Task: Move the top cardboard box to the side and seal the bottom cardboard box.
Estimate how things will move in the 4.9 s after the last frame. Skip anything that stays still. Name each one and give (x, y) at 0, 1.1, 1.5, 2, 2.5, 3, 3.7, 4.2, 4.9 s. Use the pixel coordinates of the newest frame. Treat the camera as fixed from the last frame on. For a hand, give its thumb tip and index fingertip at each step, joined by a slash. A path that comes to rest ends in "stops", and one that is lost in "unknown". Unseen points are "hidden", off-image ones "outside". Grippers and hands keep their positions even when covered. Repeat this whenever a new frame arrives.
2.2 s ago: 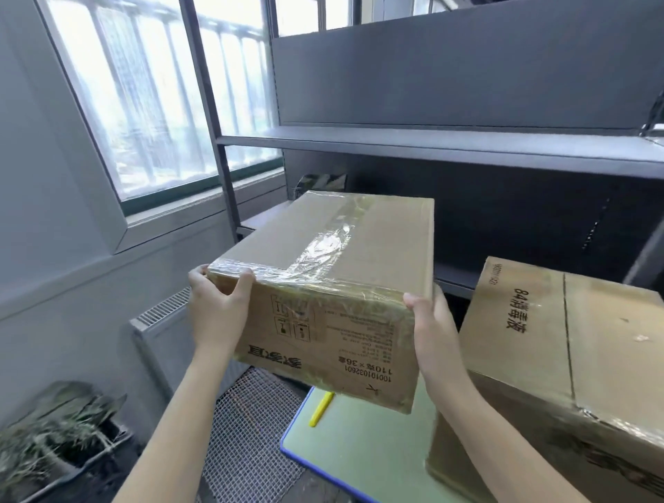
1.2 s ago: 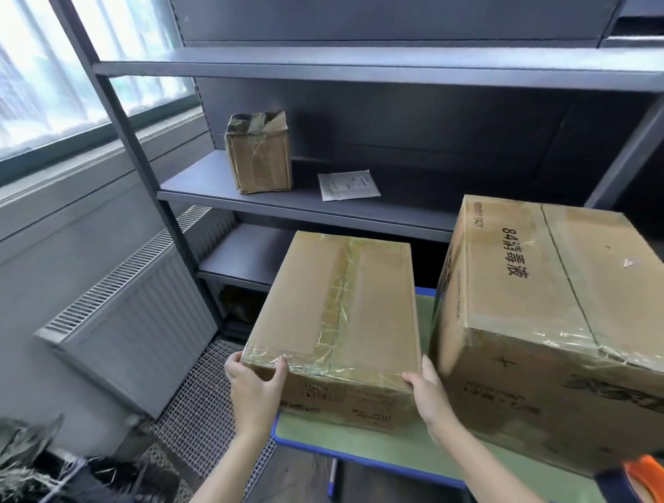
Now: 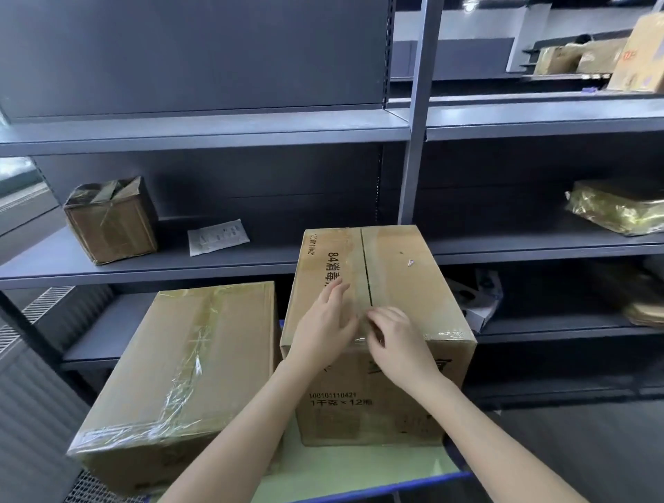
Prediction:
large cardboard box printed 84: (373, 332) (373, 332) (373, 332) (373, 332) (373, 332) (373, 332) (378, 332) (383, 347) (390, 349)
orange and blue tape dispenser: (454, 452) (454, 452) (457, 407) (458, 428) (464, 407) (431, 264) (389, 282) stops
left hand: (355, 310)/(347, 278) (450, 327)/(449, 309) (485, 344)/(470, 327) (478, 343)/(468, 327) (484, 338)/(475, 317) (389, 291)/(382, 262) (327, 317)/(319, 298) (336, 346)/(327, 345) (384, 353)/(357, 304)
right hand: (368, 327)/(362, 317) (479, 357)/(464, 331) (461, 405)/(471, 374) (451, 417)/(458, 409) (476, 406)/(487, 392) (450, 280)/(454, 260) (337, 349)/(345, 331) (364, 351)/(363, 343) (364, 379)/(371, 325)

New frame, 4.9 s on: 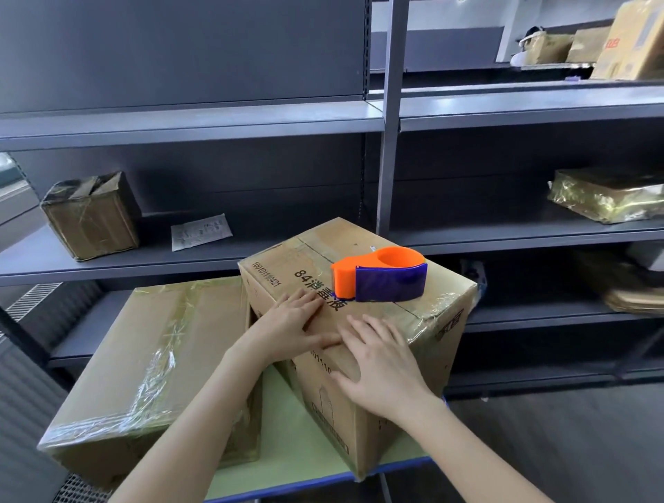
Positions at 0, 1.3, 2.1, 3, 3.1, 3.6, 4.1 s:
large cardboard box printed 84: (358, 337) (366, 341) (364, 322) stops
orange and blue tape dispenser: (381, 276) (381, 276) (360, 283) (336, 285) (331, 284) (368, 273) (368, 278)
left hand: (344, 339)/(326, 294) (372, 287)/(362, 276) (353, 264)/(358, 276) (276, 265)/(278, 281) (269, 260)/(270, 279) (211, 287)/(214, 300) (231, 303)/(234, 315)
right hand: (326, 365)/(336, 314) (441, 291)/(426, 293) (388, 223)/(397, 258) (304, 231)/(332, 253) (298, 230)/(322, 255) (319, 231)/(352, 244) (320, 235)/(352, 246)

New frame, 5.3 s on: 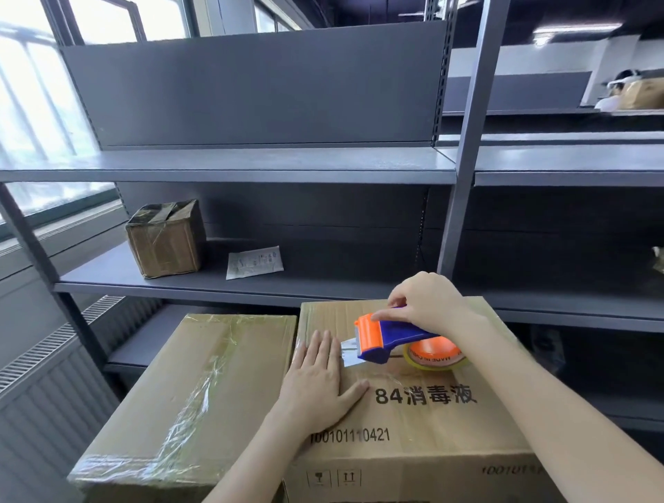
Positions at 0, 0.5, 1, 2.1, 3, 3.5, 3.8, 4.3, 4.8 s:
orange and blue tape dispenser: (409, 339) (397, 337) (402, 334) (463, 321) (504, 331) (497, 335) (500, 335) (500, 336) (518, 335)
left hand: (365, 376)/(334, 330) (368, 376)/(353, 332) (370, 373)/(350, 331) (402, 377)/(342, 333) (430, 373)/(378, 325) (490, 380)/(435, 327) (491, 380)/(434, 325) (492, 381)/(438, 325) (510, 387)/(437, 325)
right hand: (366, 310)/(384, 300) (393, 345)/(378, 297) (407, 322)/(383, 281) (458, 293)/(416, 282) (493, 306)/(457, 290) (486, 314)/(453, 289) (491, 308)/(453, 290) (491, 310)/(457, 291) (522, 302)/(479, 291)

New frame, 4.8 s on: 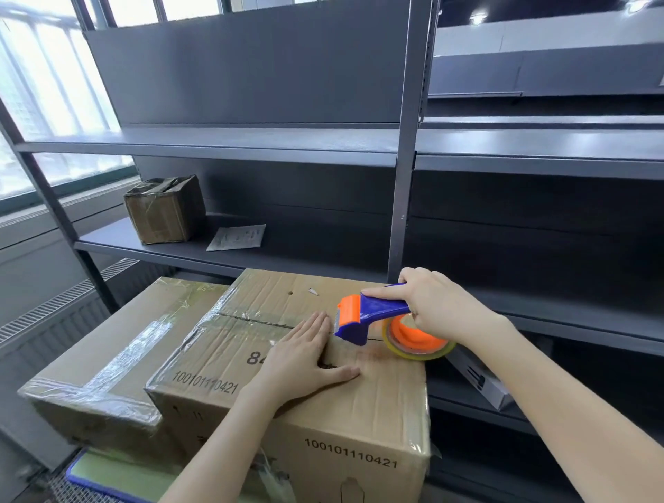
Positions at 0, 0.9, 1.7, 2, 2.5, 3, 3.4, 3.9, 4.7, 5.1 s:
large cardboard box printed 84: (290, 384) (290, 384) (290, 384) (290, 384) (290, 384) (290, 384) (290, 384) (290, 384) (293, 390) (291, 408)
orange and blue tape dispenser: (392, 324) (488, 342) (521, 368) (510, 365) (507, 388) (508, 332) (425, 285) (340, 299) (298, 308) (298, 308)
left hand: (362, 371)/(331, 306) (434, 378)/(393, 312) (444, 353)/(438, 315) (435, 349)/(437, 314) (441, 357)/(443, 328) (442, 364)/(428, 368) (380, 323)/(387, 303) (277, 328)/(273, 299) (232, 332)/(236, 303) (245, 332)/(258, 317)
right hand: (402, 291)/(357, 274) (486, 326)/(445, 289) (504, 355)/(470, 317) (492, 352)/(455, 318) (507, 365)/(460, 339) (502, 334)/(510, 290) (422, 297)/(434, 259) (355, 345)/(366, 295) (204, 418)/(246, 351) (181, 439)/(255, 392)

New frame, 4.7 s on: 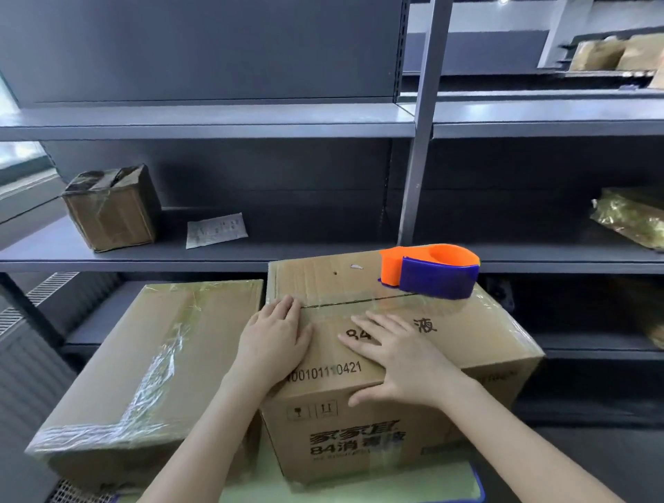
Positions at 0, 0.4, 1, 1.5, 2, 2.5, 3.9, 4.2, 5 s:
large cardboard box printed 84: (389, 358) (391, 376) (380, 378) (368, 373) (378, 355) stops
orange and blue tape dispenser: (431, 271) (431, 271) (431, 271) (431, 271) (431, 271) (356, 239) (384, 296) (355, 339) (369, 363)
left hand: (312, 317)/(297, 289) (332, 313)/(331, 297) (337, 329)/(337, 300) (374, 365)/(345, 349) (343, 303)/(337, 295) (344, 268)/(333, 253) (316, 283)/(316, 302) (292, 317)/(296, 331) (260, 332)/(256, 353)
right hand: (344, 400)/(336, 331) (343, 423)/(363, 367) (314, 450)/(342, 351) (462, 417)/(416, 352) (432, 327)/(427, 328) (368, 255)/(355, 226) (362, 265)/(375, 281) (344, 366)/(324, 286) (384, 335)/(342, 294)

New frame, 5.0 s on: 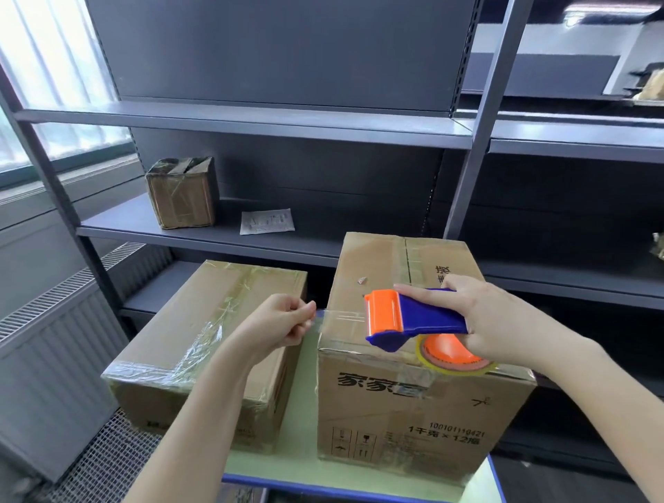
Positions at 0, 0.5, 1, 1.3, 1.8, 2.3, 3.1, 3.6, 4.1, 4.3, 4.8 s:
orange and blue tape dispenser: (427, 327) (466, 341) (479, 352) (480, 352) (480, 354) (502, 347) (474, 332) (535, 333) (516, 335) (506, 332) (613, 338)
left hand: (317, 303)/(313, 320) (304, 326)/(298, 337) (309, 329)/(305, 341) (316, 335)/(305, 354) (316, 331)/(318, 338) (340, 335)/(352, 312) (379, 351)/(373, 303) (411, 352)/(385, 292) (436, 362)/(403, 328) (423, 364)/(397, 326) (415, 356)/(405, 306)
right hand: (431, 319)/(402, 273) (465, 316)/(414, 286) (476, 327)/(431, 297) (474, 326)/(431, 297) (466, 330)/(431, 303) (488, 317)/(441, 288) (462, 306)/(414, 287) (512, 312)/(469, 283) (495, 311)/(454, 279) (482, 307)/(442, 278) (588, 321)/(551, 286)

